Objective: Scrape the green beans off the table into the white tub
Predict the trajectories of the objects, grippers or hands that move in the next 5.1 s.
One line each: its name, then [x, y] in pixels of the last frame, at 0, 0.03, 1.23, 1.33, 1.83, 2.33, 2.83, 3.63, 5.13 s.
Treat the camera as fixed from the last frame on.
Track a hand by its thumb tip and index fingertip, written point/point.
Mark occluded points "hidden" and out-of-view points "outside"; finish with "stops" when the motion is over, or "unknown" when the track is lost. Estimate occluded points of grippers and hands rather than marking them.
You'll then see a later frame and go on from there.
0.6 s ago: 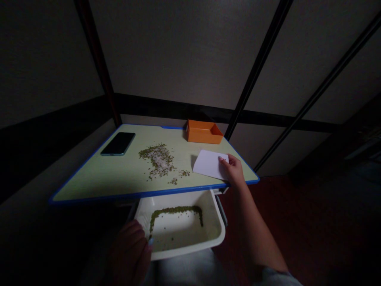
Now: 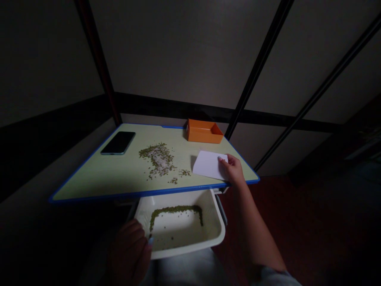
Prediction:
white paper card: [210, 164] [210, 164] [208, 165] [208, 165] [208, 166] [206, 164] [207, 165] [202, 169] [206, 166]
right hand: [219, 158]/[221, 162] [219, 158]/[220, 162] [216, 159]/[218, 161] [216, 159]/[218, 161] [216, 159]/[218, 162] [215, 159]/[217, 161] [215, 160]/[218, 163] [209, 164]/[212, 165] [214, 160]/[217, 164]

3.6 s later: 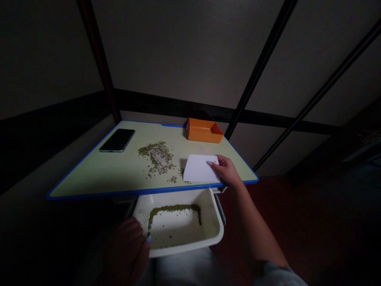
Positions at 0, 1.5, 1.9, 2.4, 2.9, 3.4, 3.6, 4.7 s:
white paper card: [201, 168] [205, 165] [207, 164] [207, 165] [207, 163] [206, 164] stops
right hand: [209, 163]/[211, 165] [214, 159]/[217, 163] [216, 158]/[219, 162] [217, 158]/[221, 163] [217, 157]/[220, 162] [216, 158]/[219, 162] stops

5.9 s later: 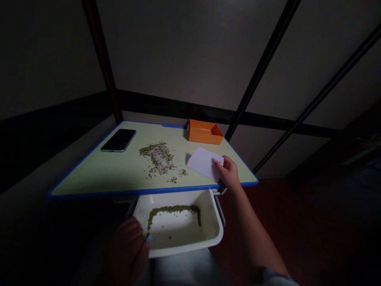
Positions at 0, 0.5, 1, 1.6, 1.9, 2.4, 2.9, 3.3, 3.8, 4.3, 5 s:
white paper card: [205, 164] [214, 160] [211, 163] [212, 162] [215, 160] [213, 157] [201, 160] [203, 160] [202, 164] [205, 165] [205, 167]
right hand: [214, 160]/[219, 165] [225, 158]/[228, 164] [221, 159]/[225, 166] [223, 158]/[226, 165] [224, 157]/[227, 164] [222, 156]/[225, 162] [210, 158]/[210, 156] [214, 157]/[214, 156] [213, 158]/[212, 158] [215, 158]/[215, 157] [215, 161]/[215, 160]

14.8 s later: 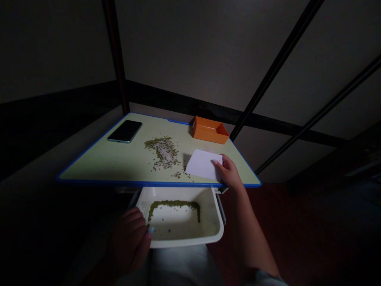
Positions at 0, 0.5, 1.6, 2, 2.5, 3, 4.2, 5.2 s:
white paper card: [204, 164] [202, 169] [204, 167] [206, 170] [208, 163] [210, 161] [208, 164] [224, 153]
right hand: [214, 161]/[216, 163] [212, 164]/[214, 166] [214, 163]/[216, 164] [215, 163]/[216, 164] [218, 159]/[220, 161] [221, 156]/[221, 160] [219, 158]/[220, 162] [233, 155]/[234, 162]

